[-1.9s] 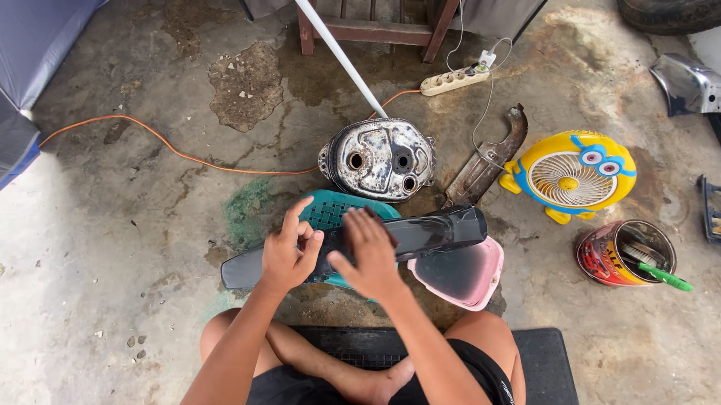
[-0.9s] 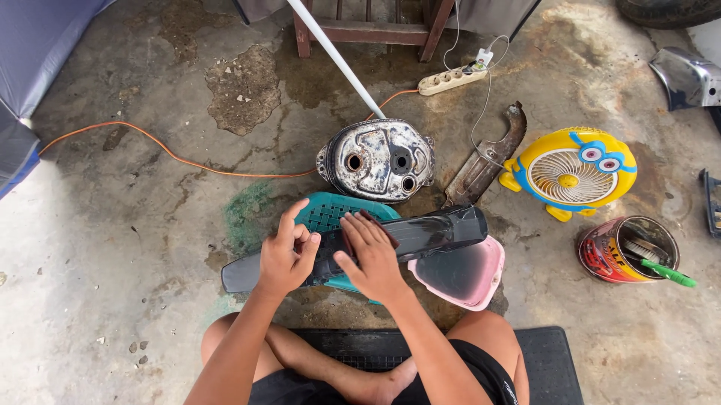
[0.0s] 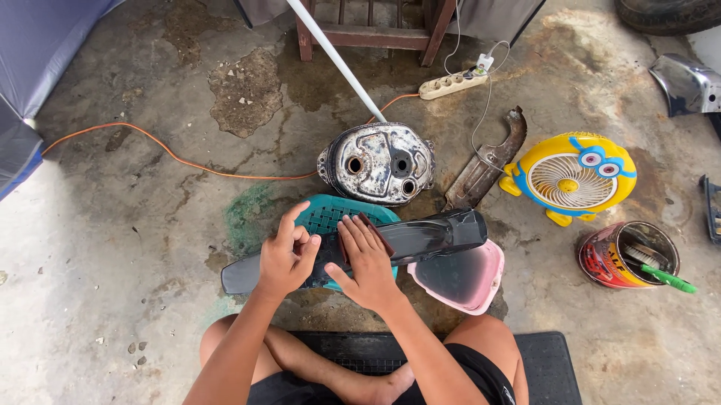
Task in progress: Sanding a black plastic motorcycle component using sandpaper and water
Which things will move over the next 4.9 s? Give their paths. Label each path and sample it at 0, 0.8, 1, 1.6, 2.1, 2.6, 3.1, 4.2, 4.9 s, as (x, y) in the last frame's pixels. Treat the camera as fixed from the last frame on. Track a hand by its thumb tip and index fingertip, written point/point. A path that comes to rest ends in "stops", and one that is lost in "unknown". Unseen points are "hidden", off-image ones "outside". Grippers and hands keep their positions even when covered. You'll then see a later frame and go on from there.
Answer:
dark reddish sandpaper piece: (373, 234) (414, 228) (372, 232) (411, 227) (398, 229) (385, 231) (438, 231) (386, 233) (432, 225)
right hand: (328, 263)/(338, 225) (375, 237)/(384, 212) (325, 263)/(339, 223) (372, 229)/(379, 216) (388, 235)/(388, 215) (342, 255)/(359, 220) (415, 248)/(424, 220) (338, 258)/(353, 219) (398, 215)/(398, 221)

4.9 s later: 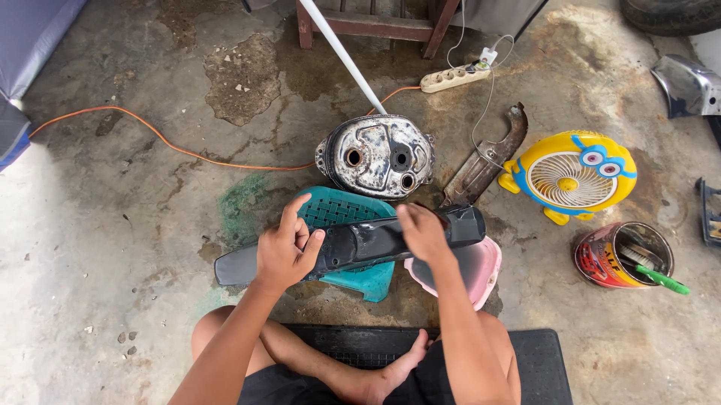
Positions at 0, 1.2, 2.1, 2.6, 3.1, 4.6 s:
dark reddish sandpaper piece: (431, 219) (376, 223) (376, 221) (439, 216) (372, 221) (355, 225)
left hand: (317, 229)/(311, 199) (304, 229)/(305, 197) stops
right hand: (397, 208)/(396, 214) (333, 248)/(345, 213) (327, 245)/(342, 213) (418, 204)/(410, 210) (337, 231)/(336, 221) (303, 253)/(317, 227)

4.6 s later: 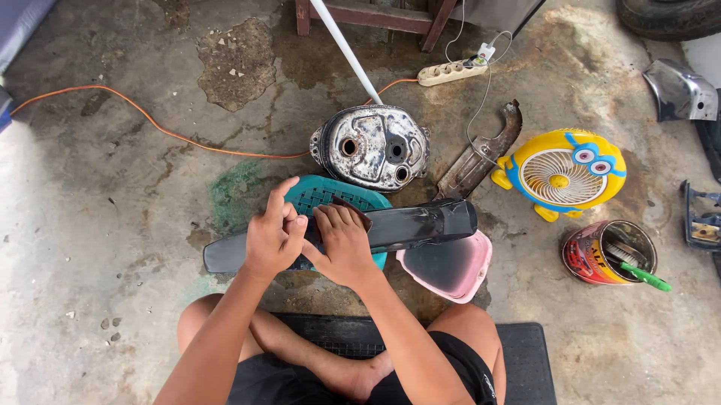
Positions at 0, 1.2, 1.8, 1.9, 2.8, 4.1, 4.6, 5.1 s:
black plastic motorcycle fender: (340, 236) (324, 234) (336, 239) (340, 241) (346, 239) (327, 242) stops
dark reddish sandpaper piece: (353, 214) (424, 206) (377, 219) (403, 218) (439, 210) hidden (344, 215) (424, 207)
left hand: (297, 215)/(298, 182) (309, 212)/(304, 187) (308, 206)/(306, 188) (311, 206)/(308, 189) (306, 207)/(305, 193) (299, 206)/(302, 188) stops
right hand: (299, 240)/(313, 215) (419, 204)/(402, 199) (337, 240)/(342, 207) (377, 222)/(374, 202) (432, 209)/(421, 205) (367, 202)/(367, 209) (300, 227)/(304, 221) (415, 186)/(419, 205)

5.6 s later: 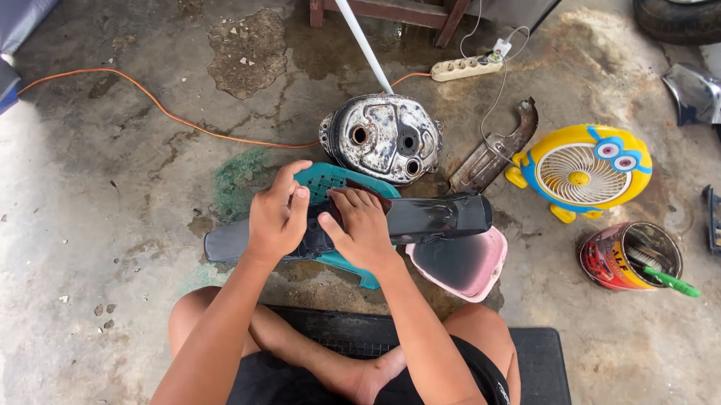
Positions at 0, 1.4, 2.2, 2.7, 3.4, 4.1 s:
dark reddish sandpaper piece: (370, 199) (436, 198) (429, 199) (370, 200) (418, 207) (447, 200)
right hand: (326, 213)/(328, 197) (439, 178)/(421, 194) (423, 184)/(414, 196) (317, 222)/(335, 200) (367, 218)/(381, 196) (440, 178)/(428, 190)

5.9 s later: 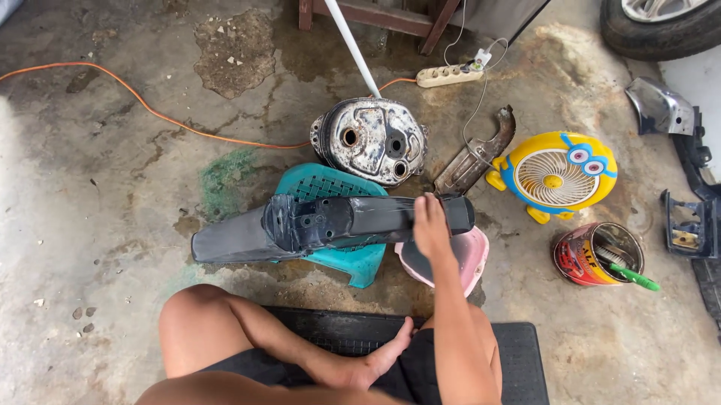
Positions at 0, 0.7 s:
left hand: outside (313, 206)/(307, 201)
right hand: (418, 213)/(422, 200) (436, 191)/(419, 195)

